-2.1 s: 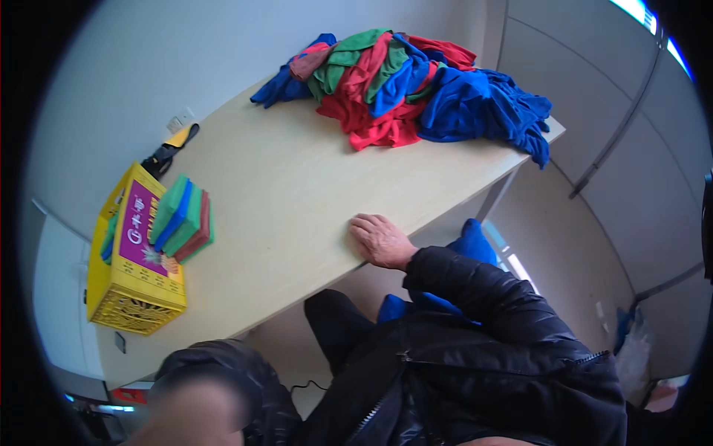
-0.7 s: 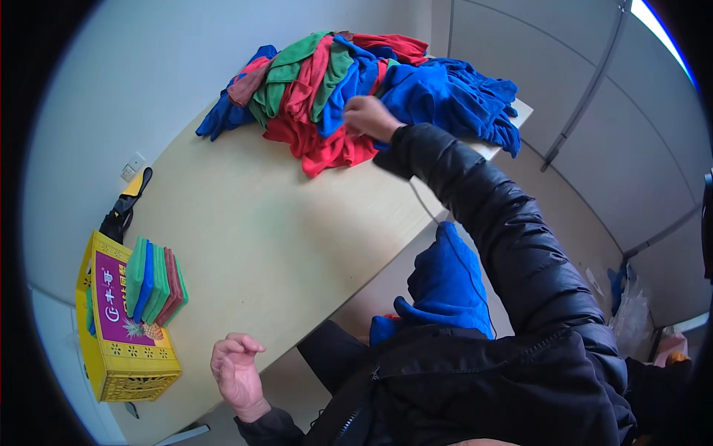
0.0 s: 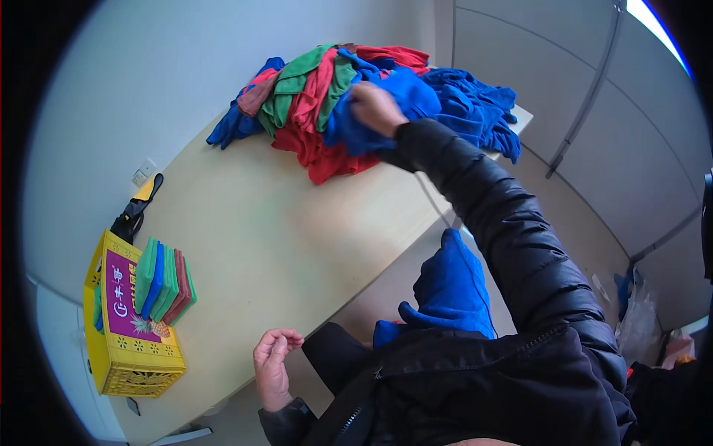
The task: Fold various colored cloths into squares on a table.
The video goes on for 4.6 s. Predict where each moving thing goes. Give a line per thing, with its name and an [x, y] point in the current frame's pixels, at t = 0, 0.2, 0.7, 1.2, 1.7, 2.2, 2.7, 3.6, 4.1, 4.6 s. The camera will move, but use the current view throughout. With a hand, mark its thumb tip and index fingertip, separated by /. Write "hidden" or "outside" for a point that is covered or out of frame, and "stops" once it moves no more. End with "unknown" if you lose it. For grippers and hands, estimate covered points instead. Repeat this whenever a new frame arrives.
blue cloth: [384, 109] [285, 186] [297, 277] [271, 296] [283, 308] [278, 291] [274, 307] [297, 306] [284, 312] [223, 334]
left hand: [280, 338]/[288, 336] [292, 333]/[301, 332] [287, 282]/[279, 279] [303, 249]/[275, 246] [278, 298]/[276, 291] [331, 273]/[314, 276] [222, 287]/[216, 290] [246, 312]/[240, 312] [232, 309]/[225, 309] [158, 280]/[151, 287]
right hand: [355, 109]/[347, 104] [298, 160]/[287, 159] [276, 162]/[264, 165] [238, 163]/[226, 159] [256, 147]/[240, 139] [239, 161]/[227, 151] [317, 142]/[303, 139] [364, 213]/[352, 205] [355, 195]/[344, 191] [328, 93]/[314, 98]

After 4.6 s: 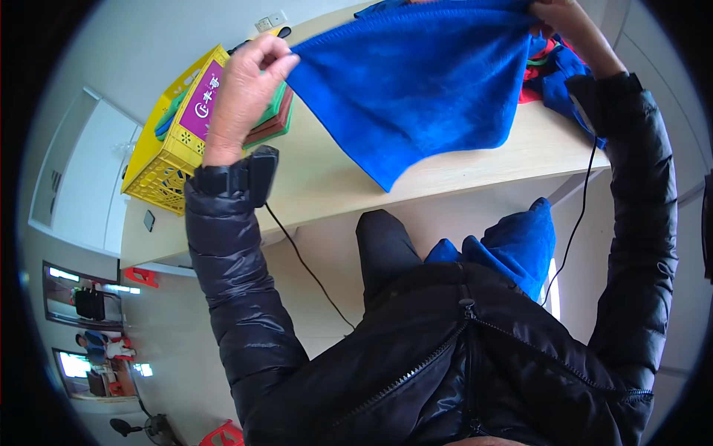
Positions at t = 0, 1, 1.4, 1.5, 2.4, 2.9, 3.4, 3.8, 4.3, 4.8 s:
blue cloth: [412, 84] [353, 90] [348, 103] [389, 121] [406, 151] stops
left hand: [299, 59]/[286, 62] [234, 67]/[230, 70] [363, 160]/[359, 157] [433, 180]/[431, 178] [333, 120]/[329, 121] [336, 203]/[328, 202] [349, 190]/[339, 192] [340, 185]/[333, 186] [339, 203]/[338, 201] [341, 213]/[340, 204]
right hand: [528, 14]/[514, 11] outside [417, 27]/[409, 24] [457, 59]/[451, 54] [470, 181]/[462, 172] [475, 199]/[464, 184] [477, 199]/[467, 184] [477, 198]/[468, 184] [478, 197]/[468, 181] [486, 199]/[477, 178]

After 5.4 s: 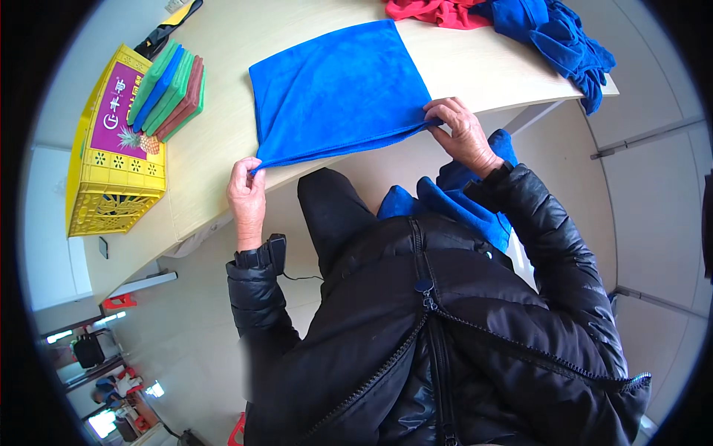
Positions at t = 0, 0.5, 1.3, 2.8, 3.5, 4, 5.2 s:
blue cloth: [338, 91] [338, 83] [328, 42] [326, 90] [338, 92] stops
left hand: [262, 171]/[259, 166] [255, 152]/[252, 149] [149, 30]/[150, 30] [292, 174]/[286, 163] [279, 82]/[278, 69] [299, 65]/[290, 47] unknown
right hand: [433, 126]/[429, 118] [436, 107]/[433, 98] outside [403, 120]/[400, 109] [336, 159]/[319, 130] [342, 163]/[326, 130] [337, 168]/[321, 133]

